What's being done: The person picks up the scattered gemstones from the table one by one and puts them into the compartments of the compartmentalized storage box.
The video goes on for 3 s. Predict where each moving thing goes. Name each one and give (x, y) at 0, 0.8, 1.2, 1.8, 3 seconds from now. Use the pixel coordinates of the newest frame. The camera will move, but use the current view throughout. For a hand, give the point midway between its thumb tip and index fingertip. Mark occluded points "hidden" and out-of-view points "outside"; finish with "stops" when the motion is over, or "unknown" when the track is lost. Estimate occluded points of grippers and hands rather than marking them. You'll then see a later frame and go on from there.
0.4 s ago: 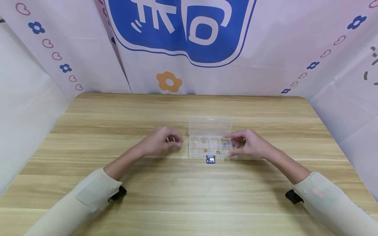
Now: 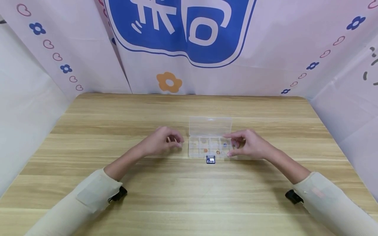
small pale gemstone: (182, 144) (190, 142) (193, 143) (194, 145) hidden
left hand: (177, 145) (184, 144) (188, 144) (190, 146) unknown

